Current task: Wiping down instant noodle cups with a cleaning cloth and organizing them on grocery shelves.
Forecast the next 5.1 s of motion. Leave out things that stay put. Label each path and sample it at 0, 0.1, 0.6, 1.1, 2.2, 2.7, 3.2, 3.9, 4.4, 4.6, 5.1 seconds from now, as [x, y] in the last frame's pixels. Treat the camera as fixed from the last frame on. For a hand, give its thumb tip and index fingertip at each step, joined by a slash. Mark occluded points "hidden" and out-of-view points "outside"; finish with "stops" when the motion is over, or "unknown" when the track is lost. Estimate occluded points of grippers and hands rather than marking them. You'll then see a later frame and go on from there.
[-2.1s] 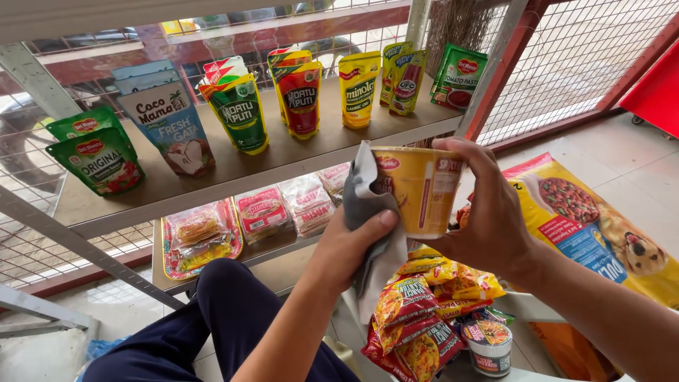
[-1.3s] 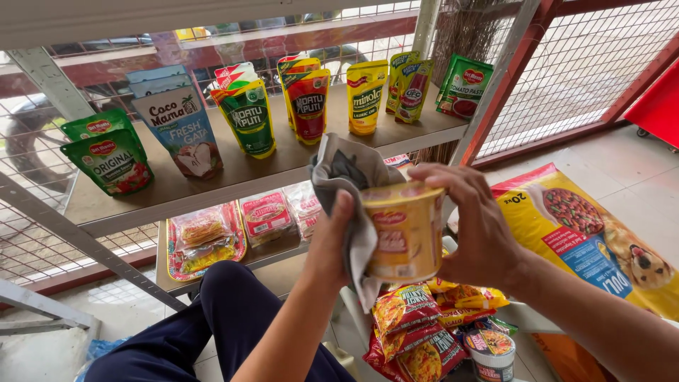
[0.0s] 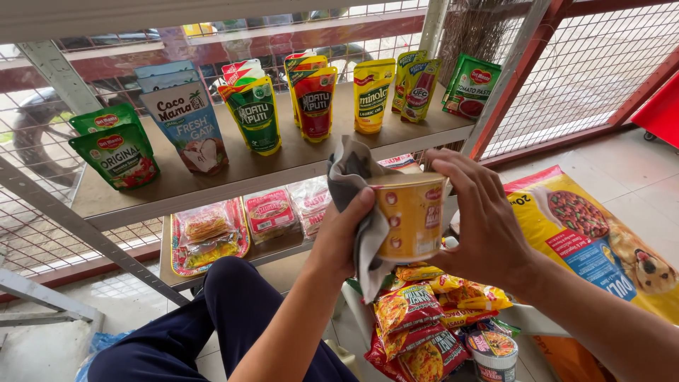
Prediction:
yellow instant noodle cup: [406, 216] [411, 213] [406, 227] [428, 204] [407, 232] [431, 202] [415, 225] [428, 211] [416, 216] [421, 216] [416, 232]
gray and white cleaning cloth: [356, 208] [367, 210] [356, 209] [381, 225] [354, 212] [389, 233] [366, 218] [382, 242] [364, 220] [375, 233] [363, 232]
left hand: [367, 191]/[384, 187] [380, 196]/[385, 189] [360, 193]/[392, 190] [400, 216]/[406, 200] [354, 192]/[383, 190] [409, 230]/[404, 206] [390, 214]/[388, 193] [367, 209]/[403, 194] [370, 211]/[385, 184] [376, 215]/[396, 192] [379, 237]/[397, 194]
right hand: [411, 251]/[436, 170] [411, 248]/[439, 166] [414, 262]/[439, 175] [422, 239]/[459, 157] [415, 273]/[434, 178] [413, 240]/[455, 153] [413, 248]/[440, 177] [413, 247]/[453, 161] [417, 250]/[439, 176] [421, 247]/[452, 169] [417, 276]/[447, 182]

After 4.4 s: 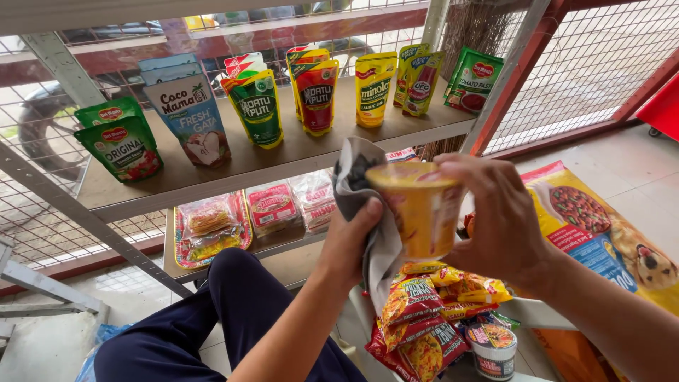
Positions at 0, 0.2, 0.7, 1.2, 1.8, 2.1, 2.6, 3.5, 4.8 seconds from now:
yellow instant noodle cup: [419, 210] [423, 210] [419, 226] [402, 229] [406, 229] [421, 206] [432, 226] [450, 189] [445, 188]
gray and white cleaning cloth: [367, 214] [378, 227] [366, 226] [351, 209] [351, 209] [364, 216] [358, 209] [401, 212] [388, 206]
left hand: [373, 205]/[388, 179] [378, 210]/[399, 187] [382, 230]/[399, 189] [353, 208]/[377, 185] [348, 188]/[379, 195] [366, 215]/[378, 197] [346, 236]/[368, 179] [436, 234]/[391, 163] [417, 218]/[393, 177]
right hand: [419, 245]/[442, 170] [423, 242]/[455, 163] [419, 270]/[450, 175] [422, 252]/[432, 189] [416, 260]/[434, 184] [409, 258]/[459, 170] [437, 272]/[447, 196] [480, 183]/[443, 181] [470, 180]/[442, 164]

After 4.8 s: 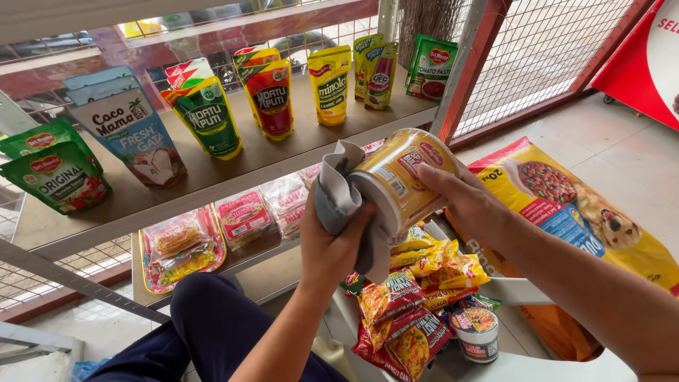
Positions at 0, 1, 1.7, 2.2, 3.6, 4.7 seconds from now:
yellow instant noodle cup: [405, 178] [407, 174] [407, 175] [416, 167] [392, 170] [392, 195]
gray and white cleaning cloth: [350, 204] [357, 209] [361, 215] [367, 208] [350, 193] [339, 208]
left hand: [379, 213]/[352, 174] [380, 207]/[372, 182] [386, 214]/[375, 184] [386, 200]/[379, 175] [327, 163]/[370, 158] [328, 185]/[356, 182]
right hand: [427, 169]/[401, 154] [422, 176]/[411, 143] [420, 176]/[410, 142] [430, 167]/[418, 133] [394, 214]/[395, 140] [398, 243]/[381, 164]

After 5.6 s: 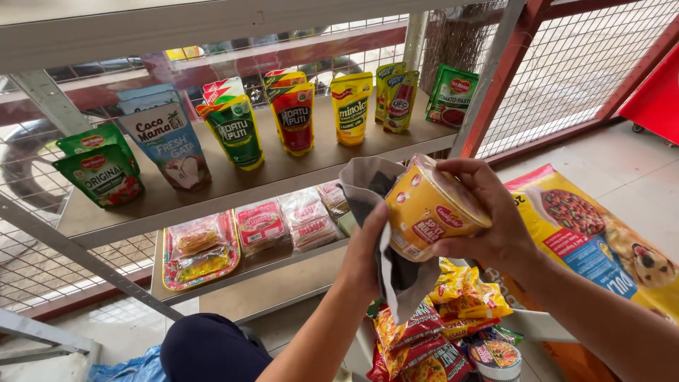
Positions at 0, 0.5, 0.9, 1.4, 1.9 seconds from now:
yellow instant noodle cup: [431, 210] [407, 215] [375, 238] [366, 247] [373, 260]
gray and white cleaning cloth: [384, 233] [374, 243] [355, 271] [348, 270] [339, 259]
left hand: [375, 203]/[414, 201] [375, 218]/[393, 211] [351, 241]/[371, 241] [343, 249]/[362, 251] [350, 260]/[360, 257]
right hand: [435, 253]/[441, 168] [480, 171]/[466, 141] [488, 111]/[508, 99] [473, 108]/[478, 111] [474, 106]/[478, 115]

